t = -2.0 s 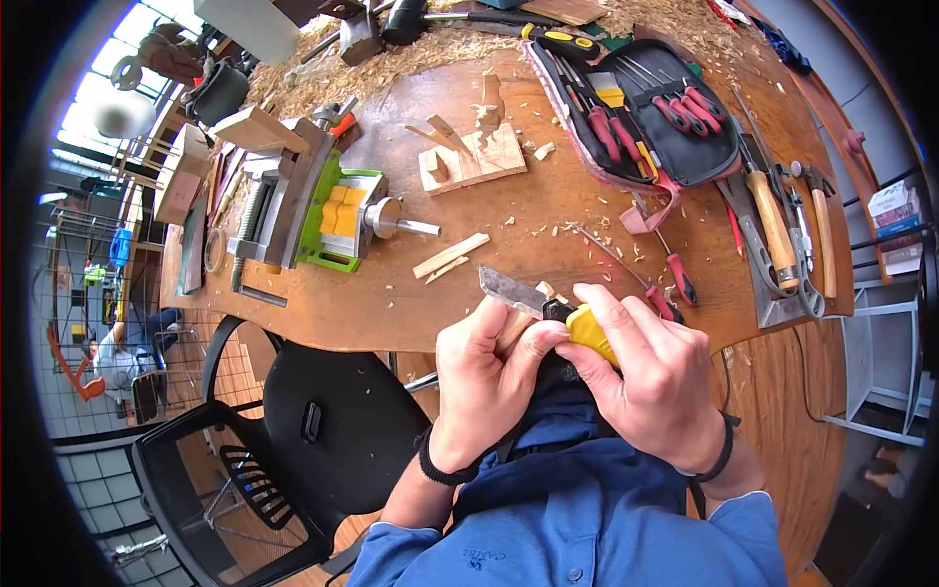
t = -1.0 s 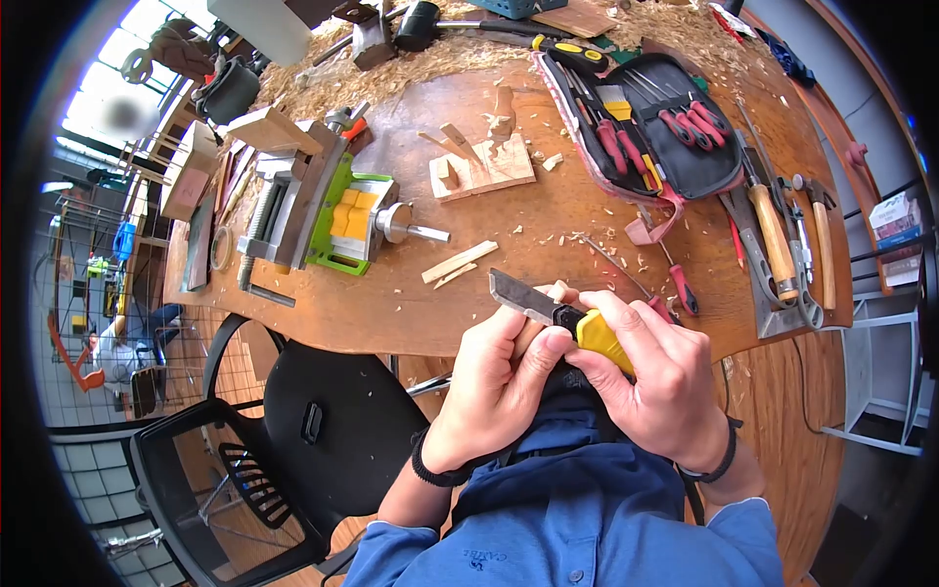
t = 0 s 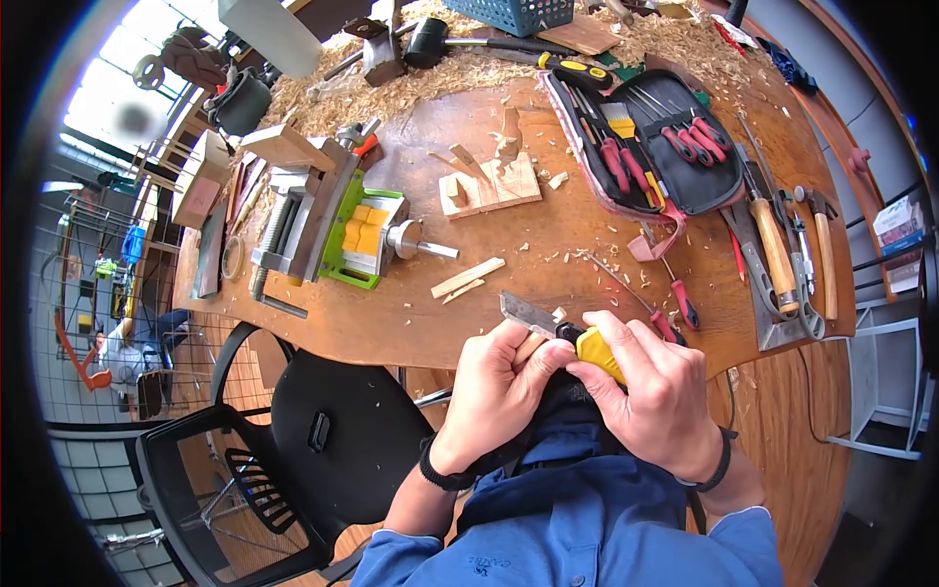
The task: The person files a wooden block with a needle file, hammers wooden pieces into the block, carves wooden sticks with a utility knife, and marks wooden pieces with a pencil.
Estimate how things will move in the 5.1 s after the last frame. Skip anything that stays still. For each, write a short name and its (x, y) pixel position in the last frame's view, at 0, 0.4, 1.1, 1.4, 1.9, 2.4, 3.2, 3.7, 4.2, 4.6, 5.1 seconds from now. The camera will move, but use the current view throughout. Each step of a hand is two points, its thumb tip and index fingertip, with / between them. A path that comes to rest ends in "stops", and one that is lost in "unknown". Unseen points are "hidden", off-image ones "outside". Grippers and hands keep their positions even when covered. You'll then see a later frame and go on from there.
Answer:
yellow utility knife: (584, 340) (586, 340) (577, 339) (572, 339) (567, 339) (557, 332) (568, 353) (562, 340) (573, 335) (570, 337) (620, 307)
thick sword-shaped wooden stick: (530, 345) (530, 342) (529, 343) (525, 342) (526, 339) (533, 334) (532, 346) (526, 335) (533, 331) (530, 335) (518, 309)
left hand: (570, 341)/(547, 357) (568, 335)/(544, 356) (564, 338)/(551, 357) (563, 330)/(545, 355) (561, 341)/(551, 344) (566, 330)/(561, 325) (564, 342)/(554, 353) (562, 334)/(552, 336) (569, 328)/(559, 331) (567, 335)/(562, 334) (524, 307)/(538, 299)
right hand: (571, 370)/(595, 313) (571, 366)/(596, 312) (562, 370)/(587, 311) (563, 364)/(585, 308) (561, 366)/(582, 305) (562, 355)/(587, 295) (565, 371)/(588, 309) (561, 359)/(588, 298) (566, 357)/(594, 297) (567, 363)/(590, 304) (633, 329)/(656, 279)

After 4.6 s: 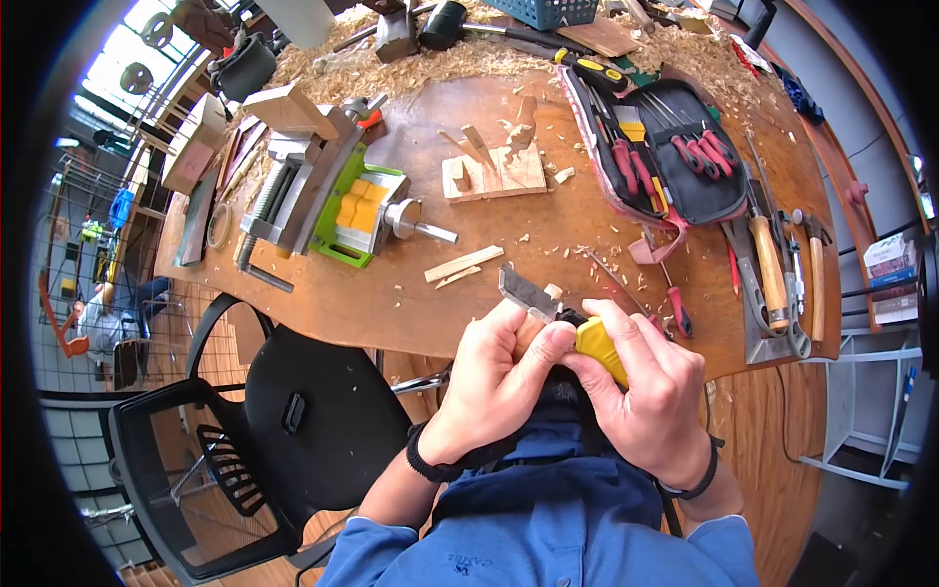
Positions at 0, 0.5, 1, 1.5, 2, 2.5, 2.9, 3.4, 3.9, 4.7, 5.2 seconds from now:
yellow utility knife: (584, 330) (641, 305) (714, 302) (698, 280) (703, 298) stops
thick sword-shaped wooden stick: (528, 327) (519, 300) (510, 294) (502, 285) (502, 283) (491, 278) (460, 264) (460, 263) (450, 268) stops
red pencil: (734, 267) (734, 267) (734, 267) (734, 267) (734, 267) (726, 271) (727, 274) (658, 304) (601, 339) (592, 347) (577, 357)
left hand: (567, 330)/(560, 329) (525, 298)/(538, 292) (522, 304)/(525, 280) (508, 297)/(506, 281) (501, 297)/(498, 283) (486, 289)/(484, 280) (455, 274)/(455, 265) (456, 287)/(460, 276) (429, 188)/(406, 134) (445, 143)/(441, 147) (448, 156)/(441, 160)
right hand: (565, 358)/(593, 300) (632, 330)/(659, 282) (711, 322)/(729, 289) (707, 299)/(716, 271) (738, 286)/(737, 274) (737, 290)/(741, 280) (726, 300)/(710, 282) (652, 326)/(631, 313) (591, 358)/(590, 349) (584, 365)/(584, 358) (586, 371)/(585, 353)

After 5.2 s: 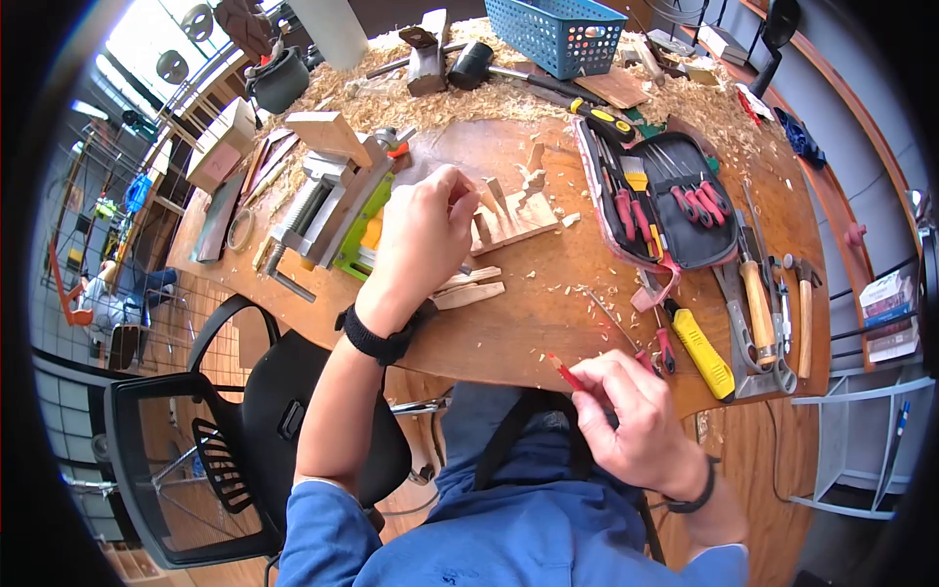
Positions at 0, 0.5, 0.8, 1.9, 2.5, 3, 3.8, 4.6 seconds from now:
red pencil: (571, 379) (506, 270) (505, 270) (604, 347) (618, 355) (606, 352) (593, 351) (589, 350)
thin knife-shaped wooden piece: (483, 201) (484, 214) (486, 215) (545, 340) (547, 336) (560, 342) stops
left hand: (470, 194)/(463, 197) (473, 200)/(466, 198) (474, 198)/(467, 199) (537, 328)/(531, 309) (534, 351)/(543, 329) (545, 403)/(566, 362) (529, 406)/(560, 363) (528, 403)/(563, 362)
right hand: (579, 395)/(578, 378) (540, 274)/(516, 230) (535, 272)/(511, 230) (602, 364)/(594, 339) (603, 350)/(605, 340) (585, 346)/(590, 340) (571, 345)/(578, 345) (566, 345)/(573, 343)

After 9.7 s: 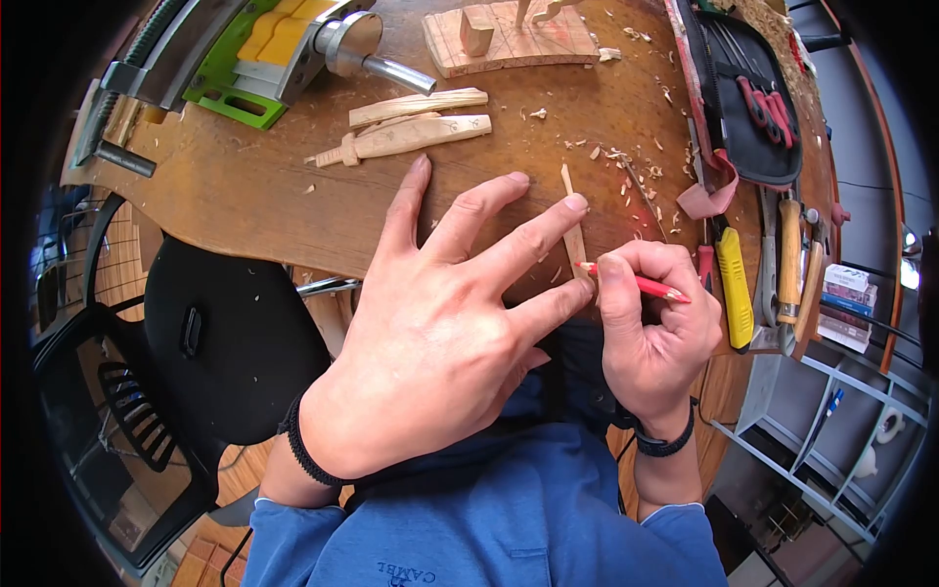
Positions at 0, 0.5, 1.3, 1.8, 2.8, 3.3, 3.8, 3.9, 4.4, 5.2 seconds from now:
red pencil: (635, 282) (638, 282) (699, 284) (670, 282) (668, 224) (667, 283) (641, 288) stops
thin knife-shaped wooden piece: (574, 233) (573, 234) (584, 237) (584, 237) (594, 256) (624, 239) outside outside outside outside
left hand: (511, 353)/(583, 296) (510, 352)/(581, 292) (542, 407)/(559, 358) unknown
right hand: (603, 260)/(611, 261) (609, 261)/(614, 262) (699, 264)/(685, 260) (654, 263)/(650, 263) (650, 258)/(652, 239) (611, 280)/(636, 261) (599, 278)/(619, 257) (598, 277)/(618, 260) (597, 279)/(614, 262) (596, 281)/(614, 268)

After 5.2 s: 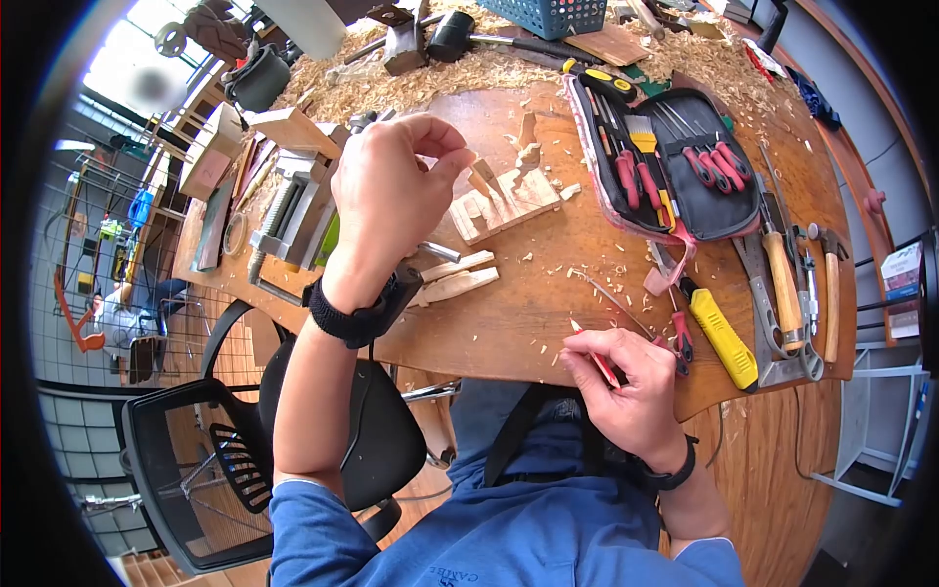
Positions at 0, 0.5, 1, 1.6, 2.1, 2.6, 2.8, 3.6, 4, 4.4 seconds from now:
red pencil: (599, 360) (599, 361) (596, 359) (536, 202) (534, 217) (536, 215) (542, 236) (623, 366) (606, 374) (604, 371)
thin knife-shaped wooden piece: (477, 179) (485, 185) (483, 184) (488, 185) (489, 188) (454, 141) (439, 171) (539, 352) (562, 342) (558, 339)
wooden base block with upright carved pieces: (505, 205) (505, 205) (505, 205) (511, 206) (511, 206) (508, 203) (500, 218) (525, 258) stops
left hand: (458, 156)/(448, 152) (463, 166)/(455, 151) (468, 164)/(461, 163) (468, 166)/(464, 167) (473, 166)/(466, 165) (414, 132)/(406, 131) (392, 171)/(389, 171) (518, 338)/(512, 345) (545, 326)/(541, 328) (526, 352)/(545, 330)
right hand: (569, 357)/(573, 347) (568, 358)/(572, 347) (573, 364)/(578, 335) (530, 269)/(532, 211) (539, 252)/(532, 212) (543, 266)/(535, 218) (537, 281)/(540, 229) (606, 381)/(599, 347) (580, 374)/(584, 359) (580, 369)/(581, 354)

